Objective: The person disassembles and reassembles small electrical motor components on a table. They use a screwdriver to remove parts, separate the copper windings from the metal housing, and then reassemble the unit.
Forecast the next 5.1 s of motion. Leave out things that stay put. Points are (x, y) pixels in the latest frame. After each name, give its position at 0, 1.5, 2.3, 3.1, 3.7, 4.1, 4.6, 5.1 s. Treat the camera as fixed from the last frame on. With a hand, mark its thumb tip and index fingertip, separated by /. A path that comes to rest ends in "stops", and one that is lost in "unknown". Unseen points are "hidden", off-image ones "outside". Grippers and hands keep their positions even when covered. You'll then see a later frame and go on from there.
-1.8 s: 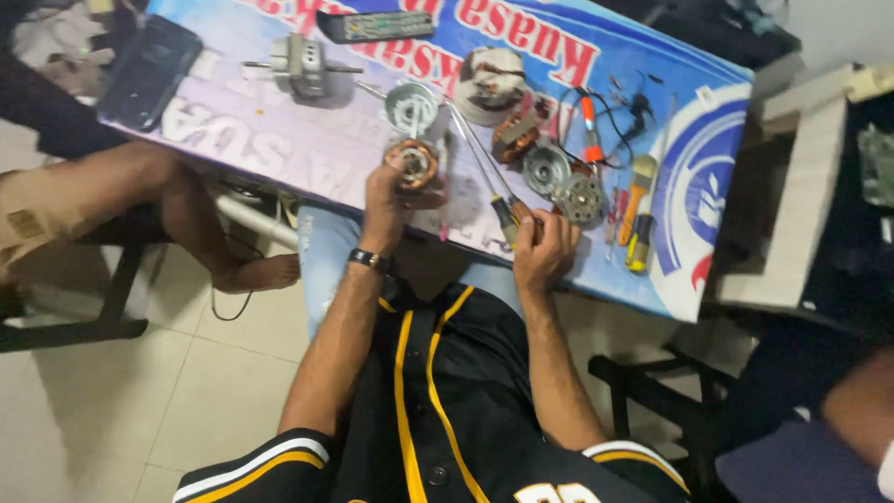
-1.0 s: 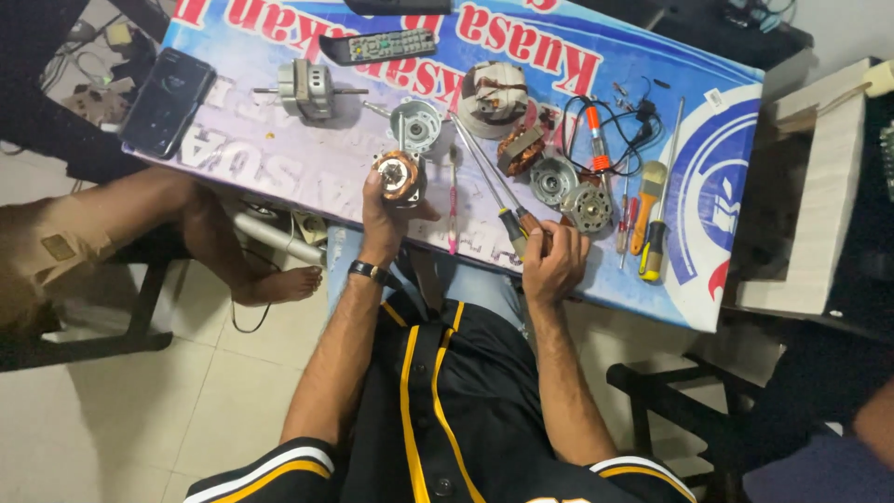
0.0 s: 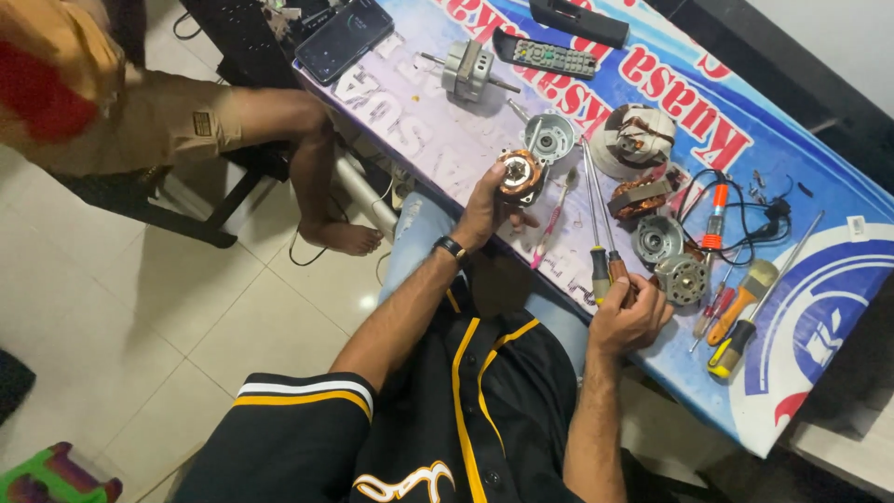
left hand: (505, 161)/(532, 171) (507, 170)/(536, 192) (507, 170)/(536, 191) (509, 172)/(537, 194) (511, 170)/(533, 199) (515, 165)/(532, 187) (517, 169)/(535, 188) (514, 171)/(535, 197)

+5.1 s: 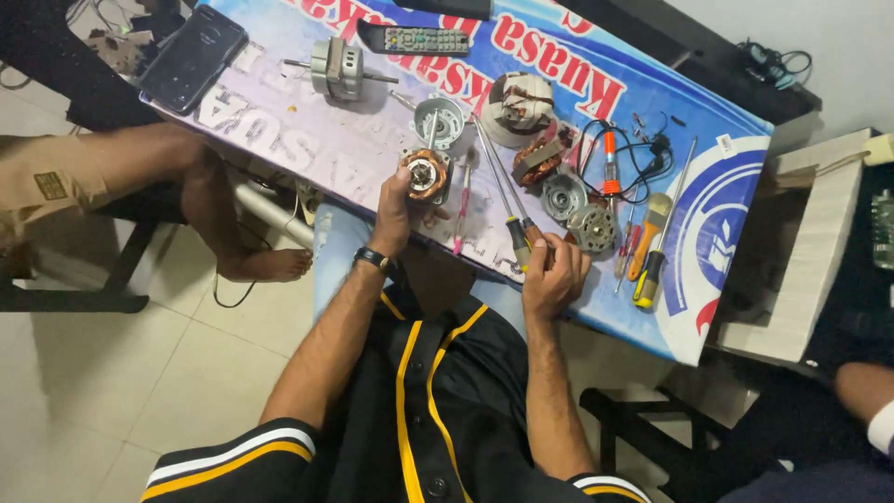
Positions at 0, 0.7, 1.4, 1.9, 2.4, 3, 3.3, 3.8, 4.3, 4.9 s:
left hand: (406, 169)/(436, 190) (395, 157)/(435, 186) (396, 165)/(429, 182) (401, 171)/(431, 192) (401, 171)/(430, 189) (394, 165)/(430, 180) (393, 163)/(435, 179) (397, 163)/(425, 164) (395, 169)/(431, 192) (413, 163)/(432, 187)

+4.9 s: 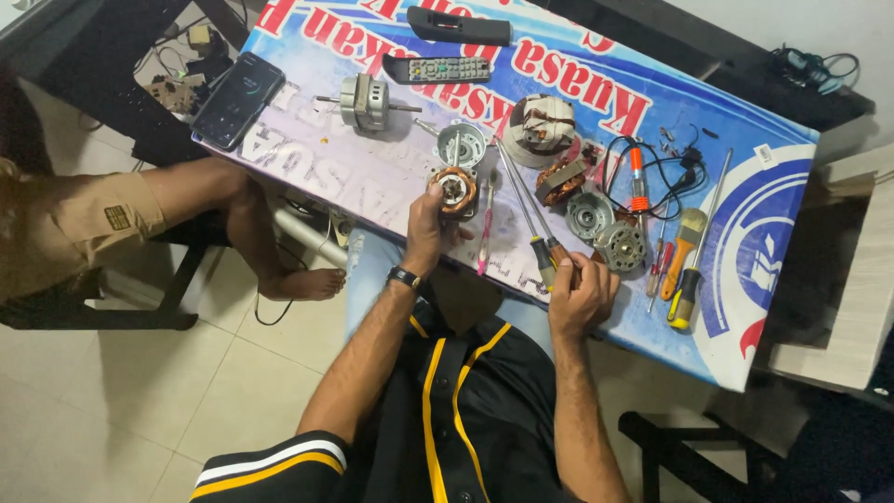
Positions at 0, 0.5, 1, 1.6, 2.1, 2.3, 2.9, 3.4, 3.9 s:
silver motor end cap: (590, 215) (590, 215) (590, 215) (590, 215) (590, 215) (590, 215) (588, 223) (580, 241) (505, 182)
left hand: (437, 185)/(457, 207) (448, 174)/(461, 204) (447, 169)/(461, 199) (426, 170)/(457, 194) (430, 178)/(458, 197) (429, 183)/(456, 201) (431, 184)/(454, 200) (424, 180)/(449, 195) (424, 180)/(454, 186)
right hand: (567, 262)/(570, 259) (567, 262)/(570, 259) (567, 262)/(569, 259) (569, 261)/(570, 259) (567, 260)/(572, 256) (572, 252)/(588, 238) (584, 233)/(591, 231) (580, 258)/(586, 252) (504, 211)/(508, 192)

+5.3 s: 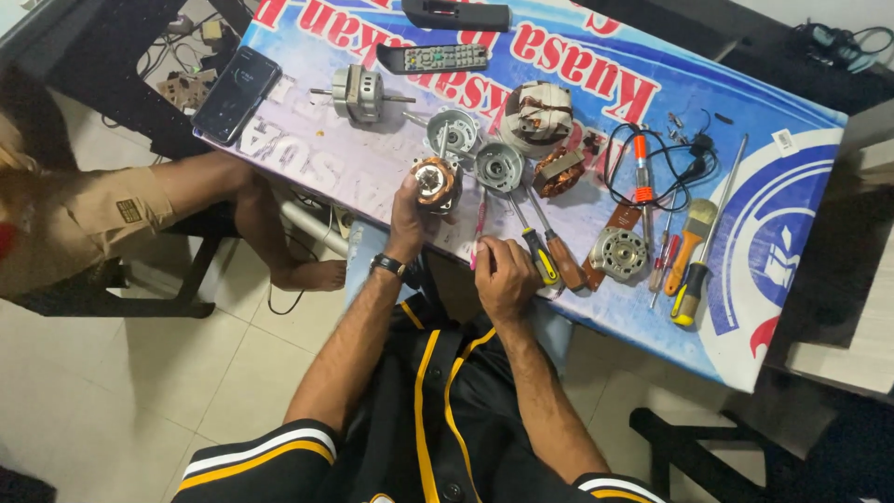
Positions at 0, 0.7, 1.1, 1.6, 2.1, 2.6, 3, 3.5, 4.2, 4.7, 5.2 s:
small red screwdriver: (659, 268) (659, 268) (659, 268) (659, 268) (659, 268) (659, 268) (659, 268) (659, 268) (543, 259) (489, 239) (468, 200)
left hand: (414, 171)/(450, 176) (416, 170)/(449, 176) (418, 169)/(450, 175) (419, 170)/(446, 177) (410, 176)/(441, 182) (417, 178)/(451, 187) (421, 182)/(447, 191) (417, 176)/(447, 178) (420, 179)/(448, 184) (429, 182)/(455, 190) (428, 182)/(452, 192)
right hand: (482, 243)/(482, 240) (486, 241)/(486, 238) (511, 256)/(508, 250) (593, 271)/(607, 279) (656, 268)/(664, 268) (667, 250)/(674, 255) (663, 261)/(670, 260) (639, 249)/(649, 251) (544, 265)/(549, 259) (494, 254)/(493, 230) (481, 230)/(469, 203)

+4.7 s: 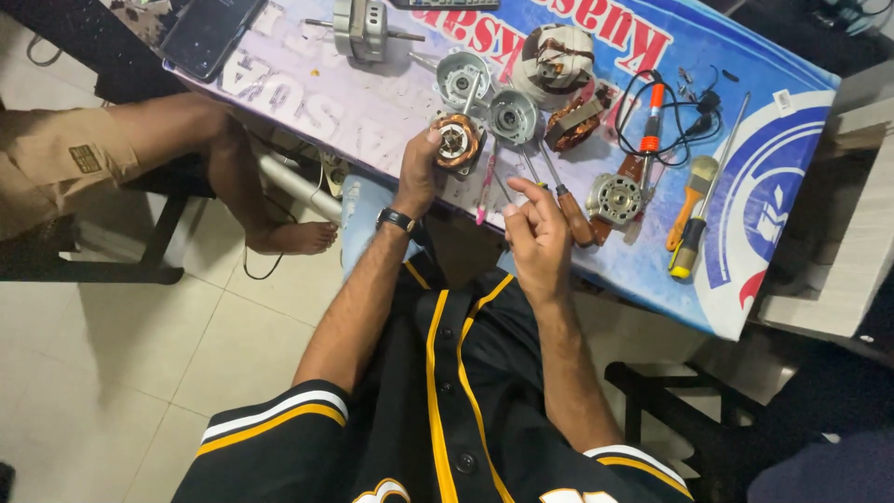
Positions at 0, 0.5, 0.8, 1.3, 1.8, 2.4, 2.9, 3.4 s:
small red screwdriver: (504, 193) (483, 151) (486, 143) (477, 146) (496, 174) (655, 206) (654, 206) (651, 229)
right hand: (510, 208)/(510, 183) (496, 183)/(485, 155) (501, 178)/(490, 148) (493, 181)/(482, 150) (505, 208)/(501, 179) (647, 227)/(658, 217) (657, 227)/(660, 219) (685, 217)/(693, 207)

